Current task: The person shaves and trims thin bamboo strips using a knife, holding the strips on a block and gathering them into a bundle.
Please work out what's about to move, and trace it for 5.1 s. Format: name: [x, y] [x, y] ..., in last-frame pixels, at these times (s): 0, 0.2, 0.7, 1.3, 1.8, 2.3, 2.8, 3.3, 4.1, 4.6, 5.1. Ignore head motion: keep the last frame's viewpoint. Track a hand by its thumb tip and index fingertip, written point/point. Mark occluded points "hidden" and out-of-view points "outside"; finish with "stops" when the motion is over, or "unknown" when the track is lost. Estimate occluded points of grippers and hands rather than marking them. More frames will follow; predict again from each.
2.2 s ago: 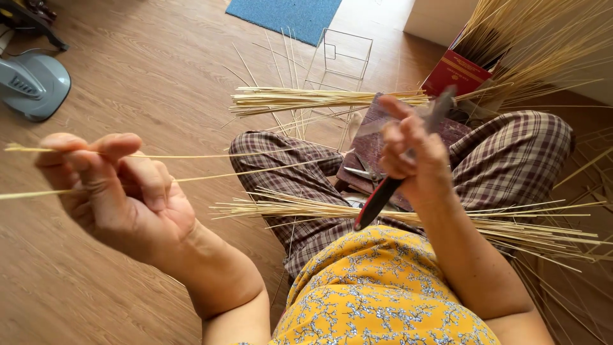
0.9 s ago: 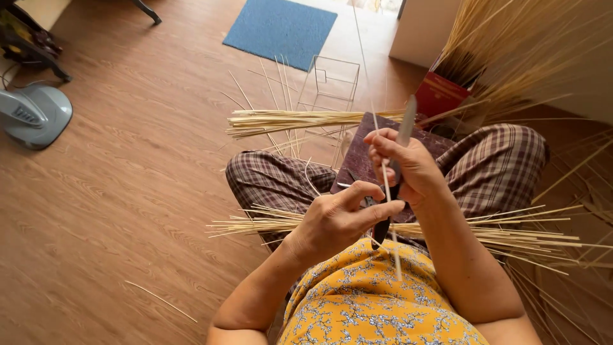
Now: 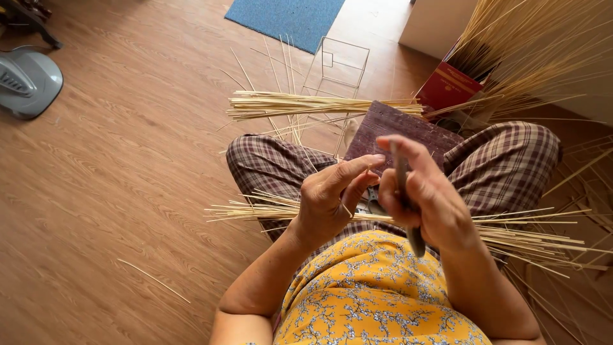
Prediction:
knife with black and red handle: [405, 196] [395, 209] [394, 211] [393, 210] [392, 209] [401, 207] [396, 210] [381, 203] [431, 164] [338, 159] [488, 191]
thin bamboo strip: [368, 172] [368, 170] [369, 168] [370, 167] [370, 167] [372, 165] [371, 162] [348, 166] [179, 175] [250, 175] [319, 178]
left hand: [373, 177]/[377, 155] [371, 175]/[372, 155] [372, 174]/[372, 155] [373, 172]/[376, 152] [370, 171]/[373, 152] [369, 168]/[375, 154] [364, 168]/[370, 154] [341, 177]/[345, 172] outside/[31, 261] [120, 210]/[186, 205] [174, 166]/[186, 167]
right hand: [422, 172]/[386, 141] [407, 189]/[385, 153] [404, 190]/[380, 161] [400, 189]/[379, 165] [397, 183]/[380, 161] [405, 183]/[387, 158] [394, 179]/[378, 157] [365, 181]/[355, 160] [433, 123]/[427, 128] [297, 169]/[298, 131] [446, 208]/[432, 189]

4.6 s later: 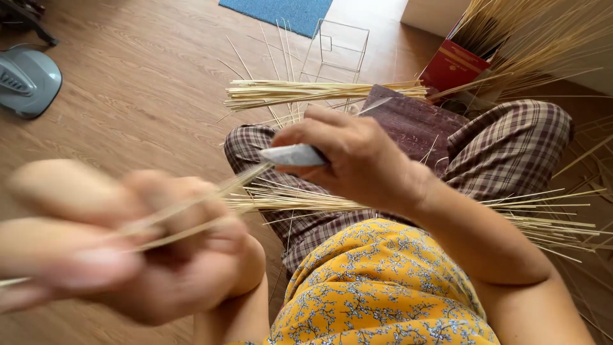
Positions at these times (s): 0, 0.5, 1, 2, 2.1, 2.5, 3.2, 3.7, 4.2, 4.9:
knife with black and red handle: [330, 156] [498, 180] [476, 213] [486, 155] [427, 139] [403, 150] [412, 139] stops
bundle of thin bamboo strips: [383, 206] [383, 206] [383, 206] [216, 43] [212, 28] outside [407, 25] [449, 27] [373, 20] outside
thin bamboo strip: [235, 182] [316, 172] [358, 172] hidden hidden hidden hidden hidden hidden hidden
left hand: [83, 239]/[161, 224] [167, 168]/[179, 169] [306, 152]/[298, 126] [233, 73]/[240, 81] [224, 38]/[235, 49] outside [450, 16]/[453, 21] [496, 15]/[492, 10] outside outside
right hand: [289, 168]/[286, 129] [450, 197]/[434, 178] [426, 217]/[421, 202] [470, 114]/[467, 98] [413, 119]/[418, 102] [398, 141]/[401, 120] [385, 96]/[387, 91] [393, 70]/[407, 51] [397, 75]/[392, 63] [403, 88]/[396, 92]

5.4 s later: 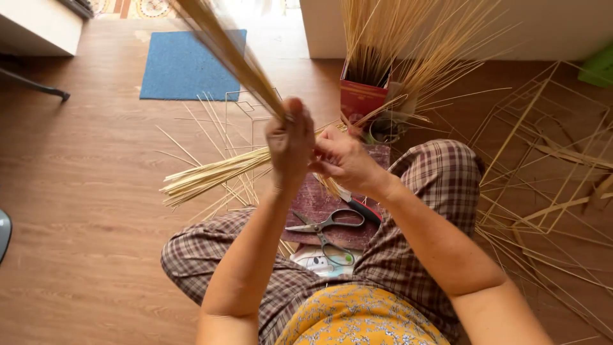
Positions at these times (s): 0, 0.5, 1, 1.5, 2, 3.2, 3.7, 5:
bundle of thin bamboo strips: [263, 91] outside [424, 7] [405, 22] [398, 19] [404, 16] [396, 13] hidden
left hand: [291, 103]/[304, 129] [377, 85]/[382, 78] [365, 88]/[369, 73] [390, 67]/[386, 62] [385, 77]/[384, 76] [383, 91]/[377, 88] [323, 168]/[328, 157] [264, 229]/[267, 222]
right hand: [307, 165]/[301, 146] [459, 7]/[458, 10] [393, 51]/[394, 51] [380, 92]/[383, 89] [406, 102]/[414, 110] [391, 63]/[402, 50] [460, 114]/[462, 95] [343, 192]/[346, 180]

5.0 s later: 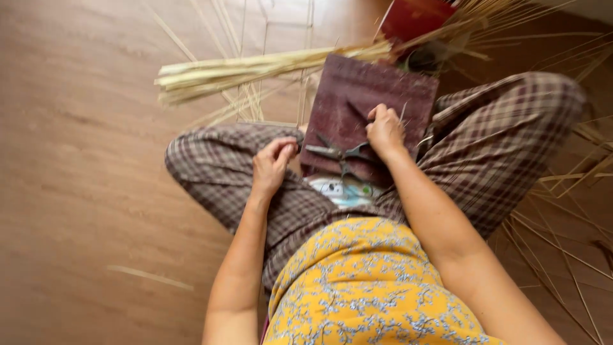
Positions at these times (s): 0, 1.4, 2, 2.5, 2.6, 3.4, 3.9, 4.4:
knife with black and red handle: [377, 128] [361, 168] [370, 170] [513, 190] [529, 199] [375, 231] [367, 233] [356, 240]
thin bamboo strip: hidden [253, 101] [183, 165] [362, 163] [373, 175] [312, 218] [321, 218] [324, 215]
left hand: [290, 146]/[293, 141] [265, 100]/[265, 100] [187, 166]/[187, 162] [296, 156]/[296, 150] [316, 163]/[317, 154] [319, 215]/[316, 206] [326, 216]/[323, 210] [328, 219]/[323, 212]
right hand: [368, 126]/[374, 114] [345, 152]/[339, 144] [350, 147]/[341, 139] [506, 189]/[470, 178] [513, 209]/[475, 201] [387, 252]/[339, 175] [374, 243]/[344, 175] [361, 247]/[334, 200]

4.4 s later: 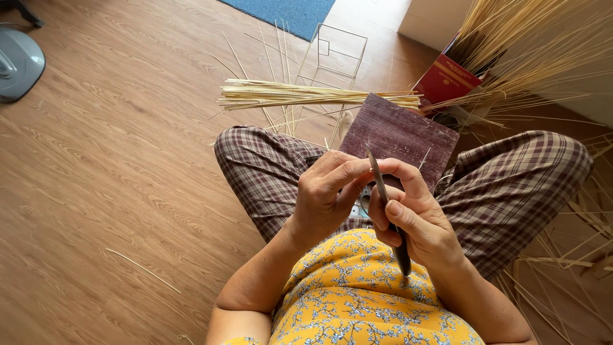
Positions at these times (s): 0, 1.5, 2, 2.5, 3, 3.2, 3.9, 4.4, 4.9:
knife with black and red handle: [387, 207] [387, 202] [386, 198] [373, 191] [398, 190] [410, 184] [451, 226] [481, 243] [489, 242]
thin bamboo strip: [371, 171] [373, 162] [368, 157] [320, 161] [237, 172] [198, 183] [292, 208] [375, 209] [376, 212]
left hand: [372, 176]/[375, 161] [366, 164]/[371, 153] [363, 172]/[360, 128] [270, 191]/[275, 189] [28, 214]/[54, 195] [11, 218]/[47, 190] [36, 186]/[47, 177] [192, 132]/[184, 119] [309, 114]/[310, 111]
right hand: [396, 203]/[379, 165] [393, 190]/[380, 155] [386, 185]/[375, 157] [355, 164]/[347, 146] [382, 154]/[381, 143] [401, 143]/[404, 132] [414, 219]/[410, 206] [444, 234]/[447, 230] [452, 227]/[460, 210]

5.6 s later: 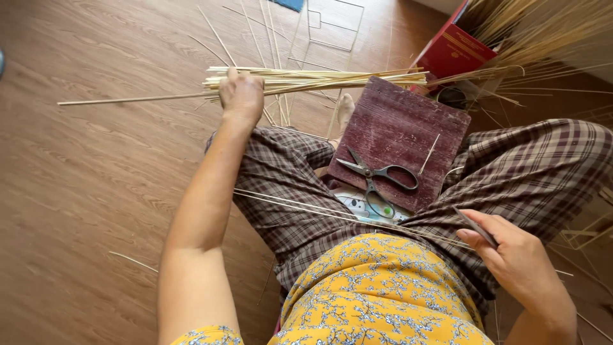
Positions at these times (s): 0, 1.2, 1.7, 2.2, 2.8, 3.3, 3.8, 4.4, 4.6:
knife with black and red handle: [503, 249] [415, 208] [431, 270] [426, 263] [426, 259] [436, 261] [426, 246] [392, 243] [384, 230]
thin bamboo strip: [216, 94] [412, 207] [411, 214] [407, 212] [409, 212] [412, 212] [406, 189] [388, 197] [369, 189]
left hand: [254, 91]/[252, 96] [408, 218]/[424, 209] [402, 214]/[414, 202] [402, 214]/[414, 202] [397, 214]/[417, 204] [395, 207]/[414, 197] [379, 190]/[392, 181] [391, 216]/[405, 197] [369, 203]/[389, 202]
right hand: [460, 234]/[466, 211] [411, 214]/[394, 191] [447, 265]/[426, 200] [435, 255]/[417, 204] [434, 248]/[417, 208] [443, 252]/[433, 203] [432, 232]/[419, 187] [377, 207]/[370, 161] [357, 186]/[350, 149]

